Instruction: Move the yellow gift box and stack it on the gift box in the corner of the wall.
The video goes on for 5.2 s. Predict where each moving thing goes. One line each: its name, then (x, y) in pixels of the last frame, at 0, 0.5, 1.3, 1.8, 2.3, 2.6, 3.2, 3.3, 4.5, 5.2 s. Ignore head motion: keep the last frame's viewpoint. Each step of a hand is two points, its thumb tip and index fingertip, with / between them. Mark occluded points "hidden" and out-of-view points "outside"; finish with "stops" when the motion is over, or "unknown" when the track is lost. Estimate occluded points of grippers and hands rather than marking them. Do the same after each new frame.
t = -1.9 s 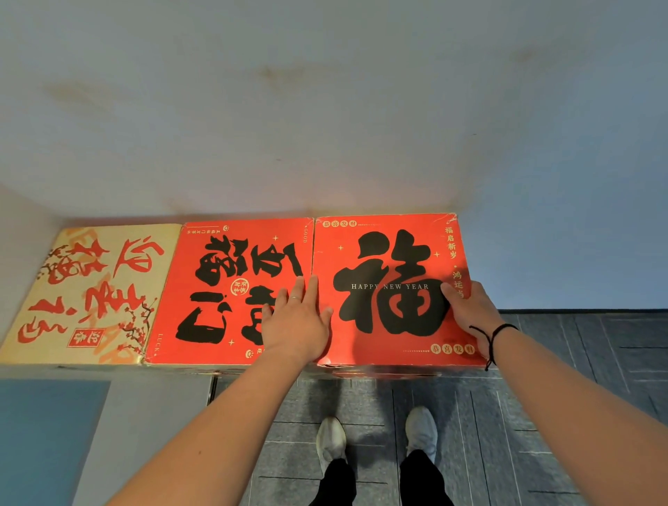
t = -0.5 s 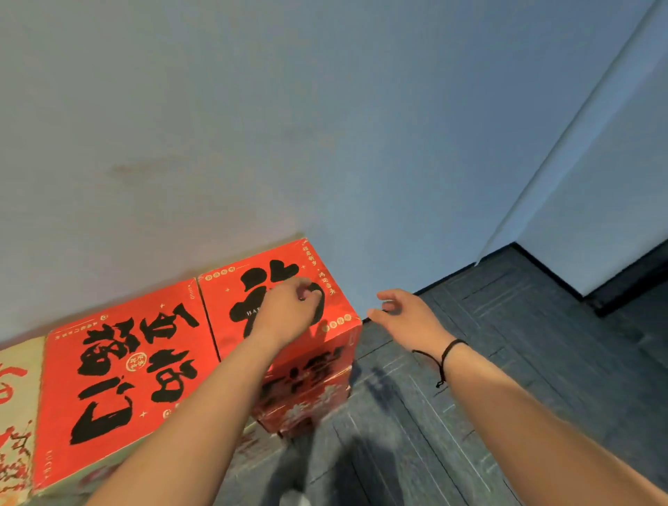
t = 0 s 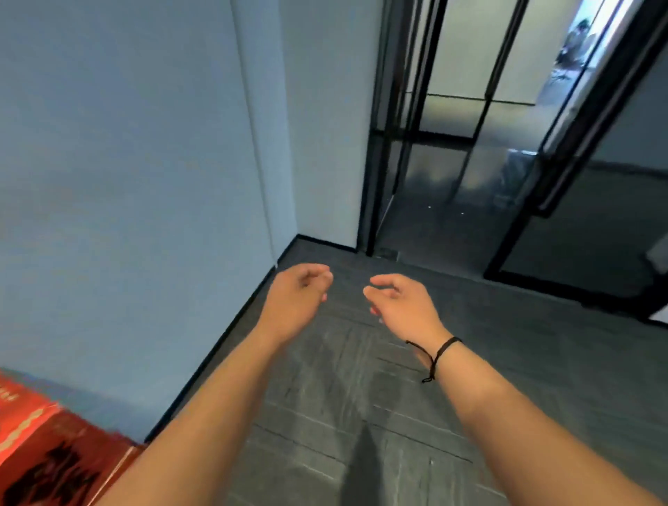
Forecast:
left hand: (328, 278)/(331, 277) outside outside outside outside outside outside outside outside outside
right hand: (364, 288)/(367, 282) outside outside outside outside unknown

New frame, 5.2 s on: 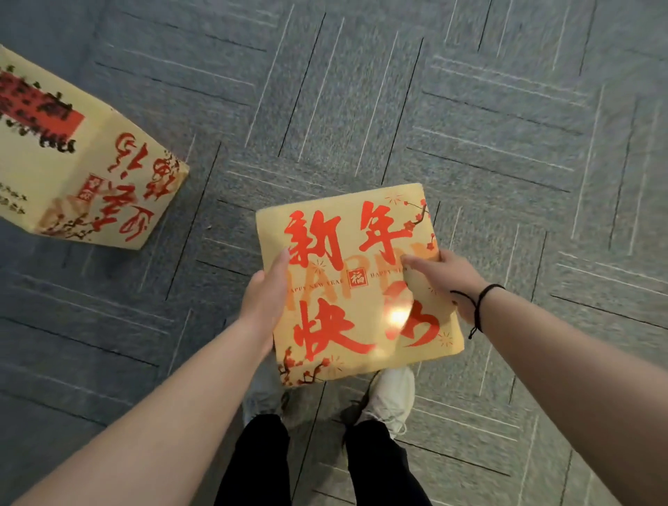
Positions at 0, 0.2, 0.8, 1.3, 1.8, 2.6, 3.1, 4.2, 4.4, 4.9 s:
yellow gift box with red 新年快乐 lettering: (358, 284) (390, 208) hidden hidden hidden hidden hidden hidden hidden hidden
left hand: (287, 248)/(299, 269) (310, 104)/(308, 150) unknown
right hand: (403, 254)/(412, 258) (499, 180)/(492, 181) unknown

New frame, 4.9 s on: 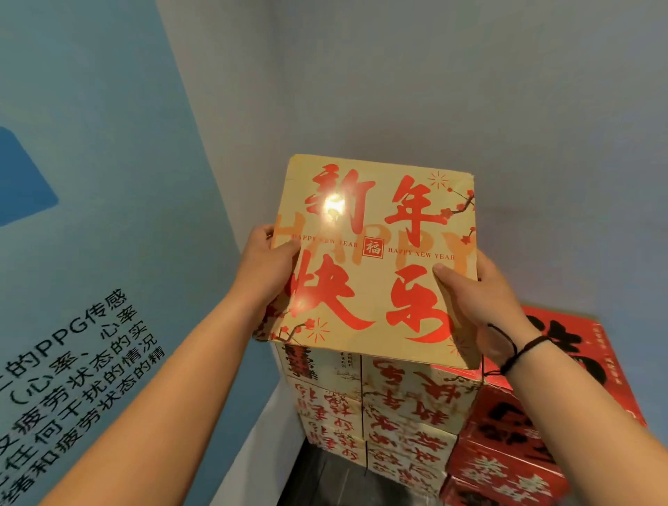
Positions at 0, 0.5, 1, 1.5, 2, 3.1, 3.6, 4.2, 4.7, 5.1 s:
yellow gift box with red 新年快乐 lettering: (373, 259) (330, 217) (322, 225) (317, 234) (318, 237) (316, 238) (315, 238) (314, 239) (315, 238) (312, 230)
left hand: (296, 237)/(285, 231) (295, 200)/(290, 205) (303, 201)/(282, 198) (313, 217)/(301, 209) (310, 217)/(297, 213) (307, 214)/(288, 210) (306, 216)/(288, 212) (310, 220)/(294, 215) (315, 217)/(300, 213) (386, 217)/(379, 219)
right hand: (435, 262)/(439, 248) (378, 224)/(379, 221) (368, 225)/(366, 227) (363, 229)/(369, 224) (366, 230)/(366, 227) (364, 230)/(361, 231) (363, 231)/(360, 232) (363, 235)/(361, 234) (370, 229)/(377, 224) (410, 245)/(402, 242)

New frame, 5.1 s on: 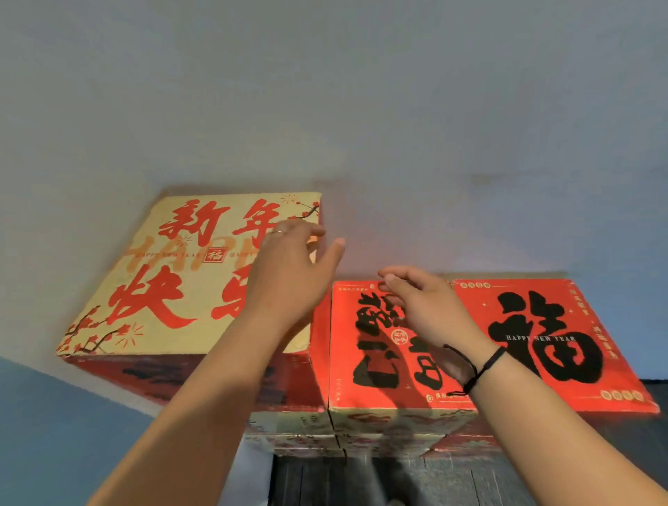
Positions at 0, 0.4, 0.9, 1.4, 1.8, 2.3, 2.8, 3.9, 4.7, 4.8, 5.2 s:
left hand: (340, 239)/(324, 234) outside/(648, 366) unknown
right hand: (387, 277)/(375, 275) outside unknown

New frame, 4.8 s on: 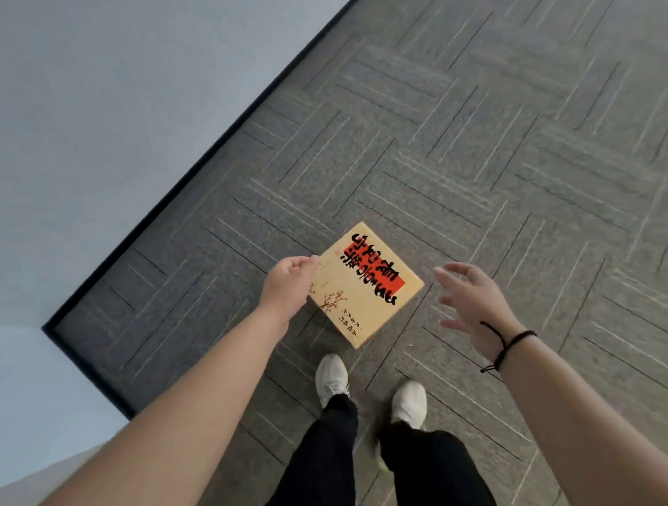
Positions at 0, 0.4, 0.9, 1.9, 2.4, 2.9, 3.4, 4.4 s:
yellow gift box with black calligraphy on a red patch: (362, 284) (362, 284) (359, 288) (448, 166) hidden hidden hidden hidden
left hand: (314, 256)/(313, 261) (315, 258)/(312, 266) (317, 262)/(320, 268) (416, 114)/(408, 115) unknown
right hand: (434, 267)/(442, 265) (410, 260)/(420, 261) (391, 252)/(398, 264) (535, 167)/(524, 183) unknown

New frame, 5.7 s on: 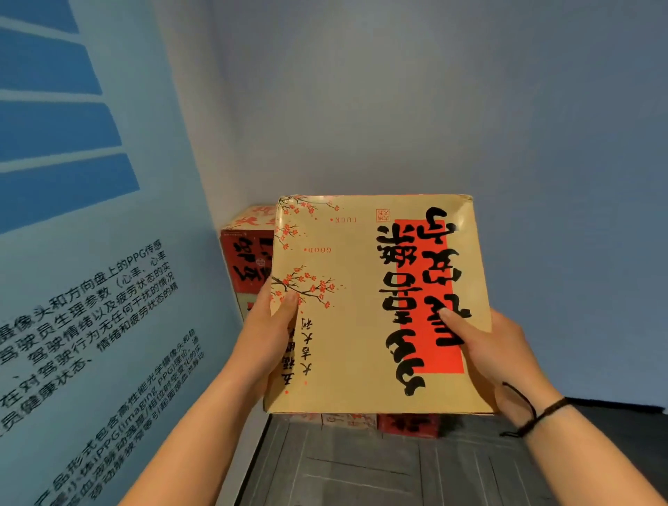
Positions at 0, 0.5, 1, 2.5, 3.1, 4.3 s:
yellow gift box with black calligraphy on a red patch: (378, 304) (363, 211) (349, 203) (341, 225) stops
left hand: (292, 289)/(296, 271) (310, 201)/(302, 201) (317, 182)/(312, 194) (317, 208)/(306, 217) stops
right hand: (442, 305)/(444, 304) (399, 209)/(400, 216) (376, 192)/(382, 205) (360, 212)/(367, 222) stops

